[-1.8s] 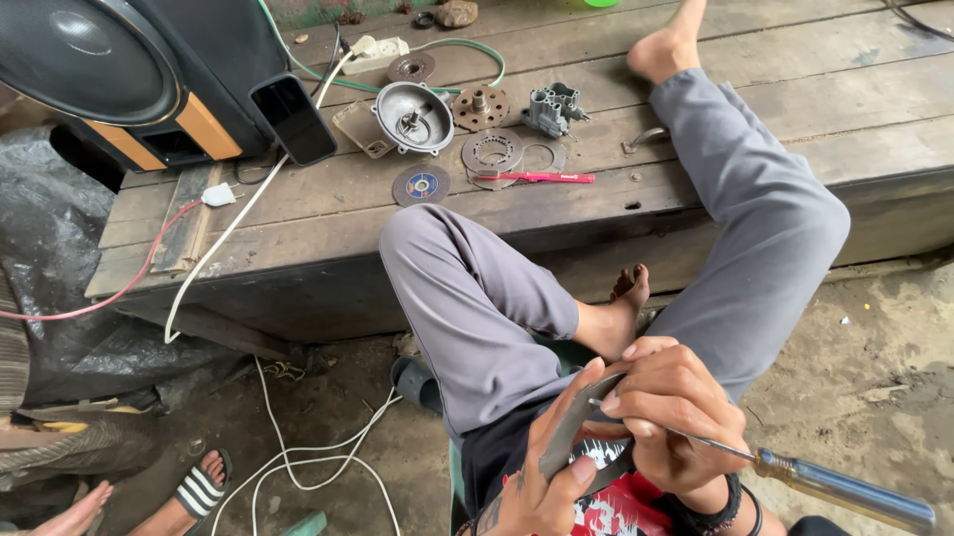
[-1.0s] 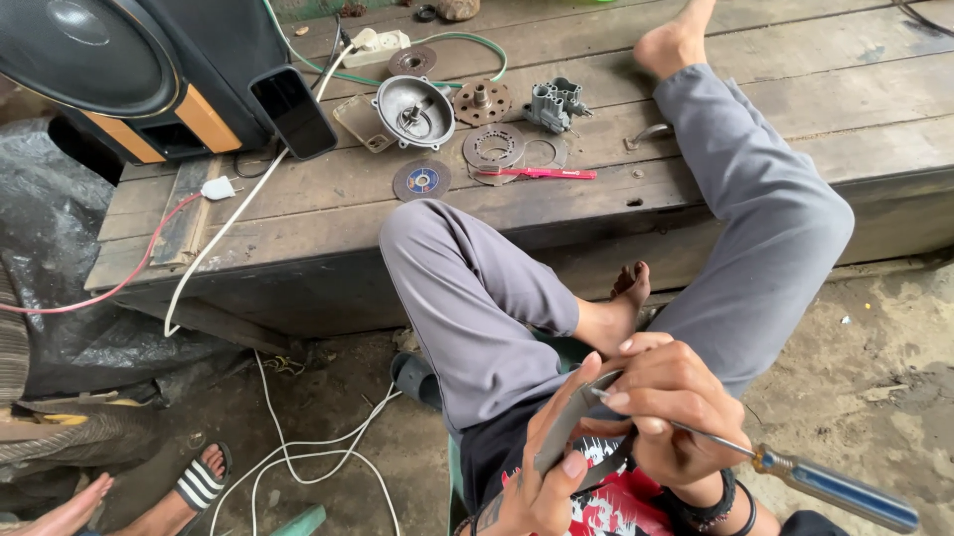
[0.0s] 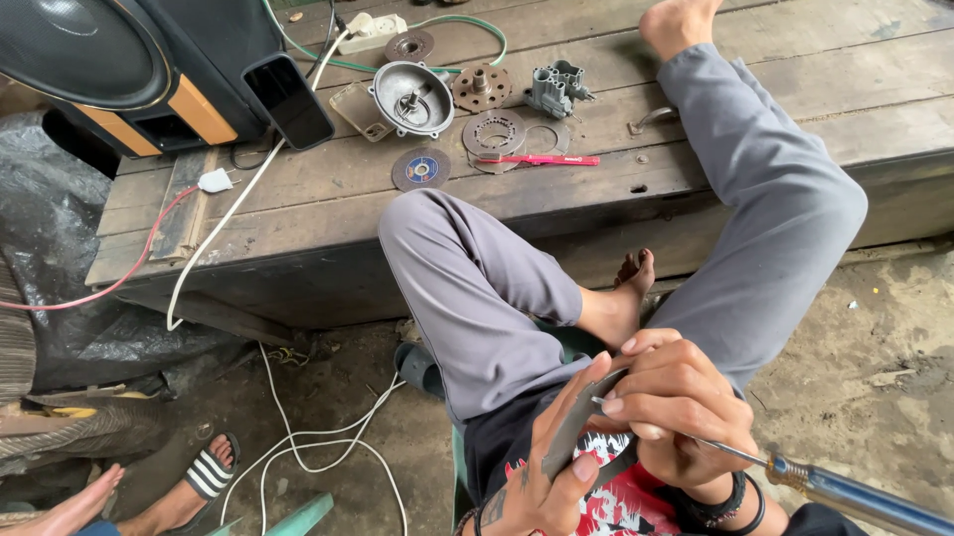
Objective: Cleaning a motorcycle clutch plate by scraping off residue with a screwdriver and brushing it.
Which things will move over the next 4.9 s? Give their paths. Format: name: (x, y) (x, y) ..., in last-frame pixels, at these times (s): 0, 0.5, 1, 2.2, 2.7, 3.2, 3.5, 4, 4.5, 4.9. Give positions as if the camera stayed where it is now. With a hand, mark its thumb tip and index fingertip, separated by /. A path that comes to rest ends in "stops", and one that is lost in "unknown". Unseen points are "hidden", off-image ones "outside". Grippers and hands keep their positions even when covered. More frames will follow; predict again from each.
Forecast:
gray ring-shaped clutch plate: (584, 426) (581, 423) (580, 424) (546, 377) (549, 371) (533, 375) (544, 383) (520, 385) stops
blue-handled screwdriver: (774, 467) (770, 464) (771, 461) (663, 476) (669, 471) (667, 472) (665, 479) (660, 453) (661, 464) (657, 484)
left hand: (590, 460)/(603, 368) (586, 457)/(602, 362) (583, 457)/(602, 363) (514, 405)/(538, 318) (486, 386)/(540, 287) (491, 417)/(505, 332) (503, 430)/(549, 357) (486, 427)/(492, 349) (495, 436)/(500, 349) (490, 426)/(499, 350)
right hand: (634, 421)/(613, 409) (628, 415)/(608, 408) (631, 410)/(617, 410) (559, 441)/(545, 443) (565, 425)/(557, 424) (562, 441)/(551, 440) (556, 451)/(543, 452) (556, 422)/(546, 421) (555, 441)/(544, 436) (548, 458)/(535, 455)

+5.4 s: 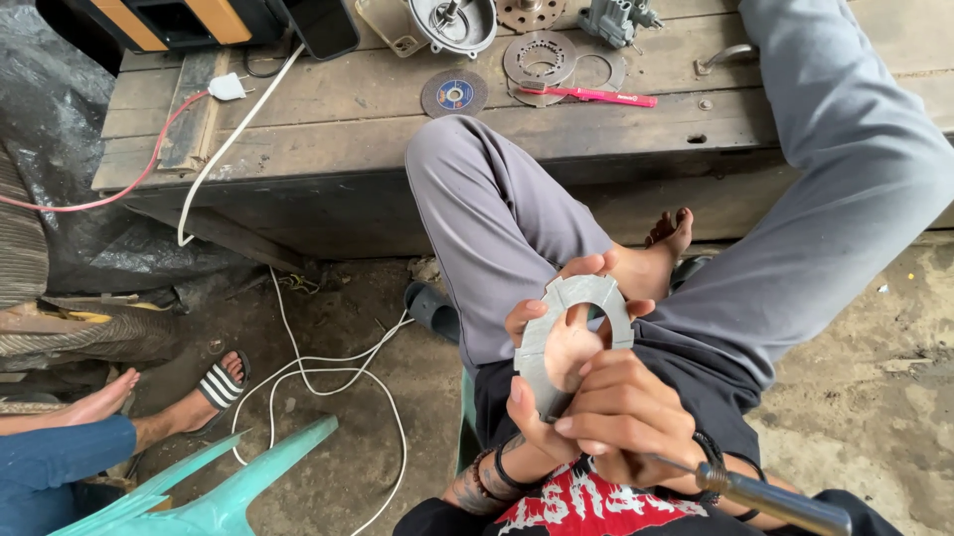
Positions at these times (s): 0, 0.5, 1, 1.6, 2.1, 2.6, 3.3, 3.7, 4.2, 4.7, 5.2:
gray ring-shaped clutch plate: (574, 345) (571, 348) (569, 348) (571, 346) (572, 347) (556, 324) stops
blue-handled screwdriver: (704, 475) (700, 478) (708, 465) (706, 467) (701, 476) (750, 432) (684, 426) (676, 432) (679, 435) (688, 421) (678, 423)
left hand: (528, 383)/(545, 310) (528, 383)/(549, 308) (529, 393)/(546, 318) (532, 389)/(552, 339) (543, 401)/(580, 324) (475, 299)/(543, 245) (485, 310)/(548, 235) (481, 311)/(543, 235) (488, 315)/(545, 242) stops
right hand: (581, 430)/(565, 426) (575, 433)/(563, 430) (586, 421)/(571, 417) (585, 423)/(568, 420) (578, 431)/(563, 427) (630, 394)/(606, 392) (566, 391)/(560, 384) (560, 401)/(554, 402) (562, 398)/(557, 401) (568, 381)/(562, 381) (562, 386)/(556, 385)

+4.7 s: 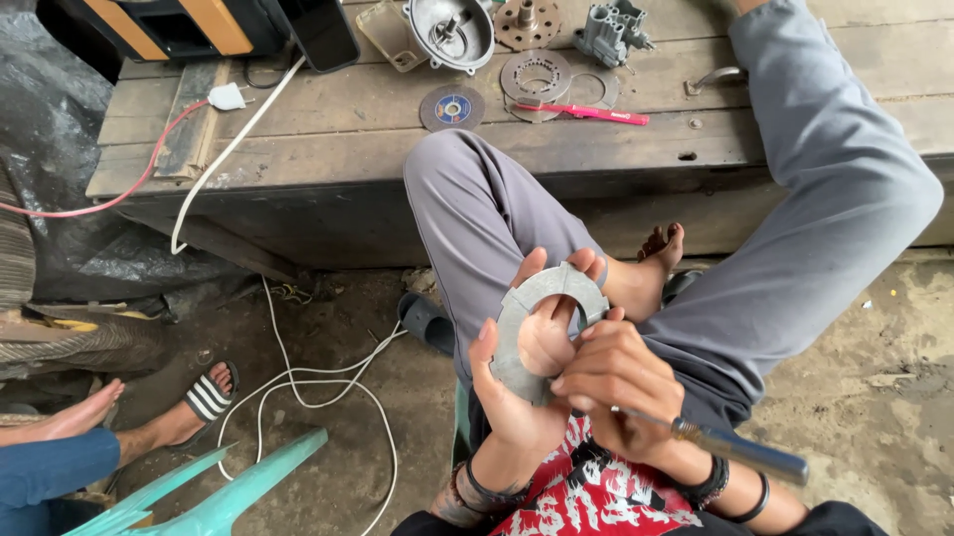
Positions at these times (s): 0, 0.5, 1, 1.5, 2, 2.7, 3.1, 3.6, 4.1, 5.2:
gray ring-shaped clutch plate: (549, 333) (545, 331) (542, 336) (593, 388) (588, 394) stops
blue-handled screwdriver: (678, 427) (668, 429) (661, 439) (782, 412) (772, 428) (792, 432) (795, 438) (783, 438) (793, 440) (786, 430)
left hand: (486, 327)/(544, 252) (481, 324)/(537, 253) (475, 329)/(532, 252) (531, 412)/(622, 318) (525, 421)/(616, 320) (531, 431)/(622, 332) (527, 443)/(622, 341) (525, 436)/(619, 333) (531, 441)/(628, 340) (531, 430)/(618, 329)
right hand: (562, 388)/(556, 387) (555, 392)/(550, 391) (552, 401)/(547, 403) (653, 352)/(646, 348) (634, 365)/(626, 361) (654, 363)/(641, 356) (655, 363)/(642, 359) (642, 372)/(630, 364) (656, 368)/(641, 361) (650, 361)/(637, 357)

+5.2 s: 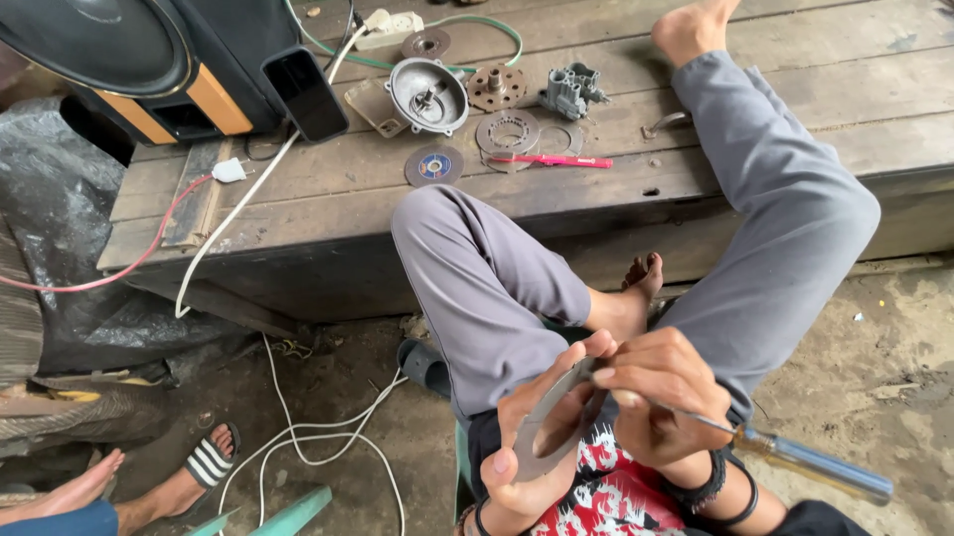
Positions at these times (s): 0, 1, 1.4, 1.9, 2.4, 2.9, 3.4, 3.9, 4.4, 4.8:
right hand: (616, 380)/(605, 377) (617, 379)/(606, 374) (614, 375)/(604, 375) (604, 385)/(594, 382) (602, 388)/(595, 385) (607, 379)/(597, 376) (598, 388)/(592, 385) (609, 379)/(599, 376) (606, 387)/(597, 384) (613, 378)/(603, 375)

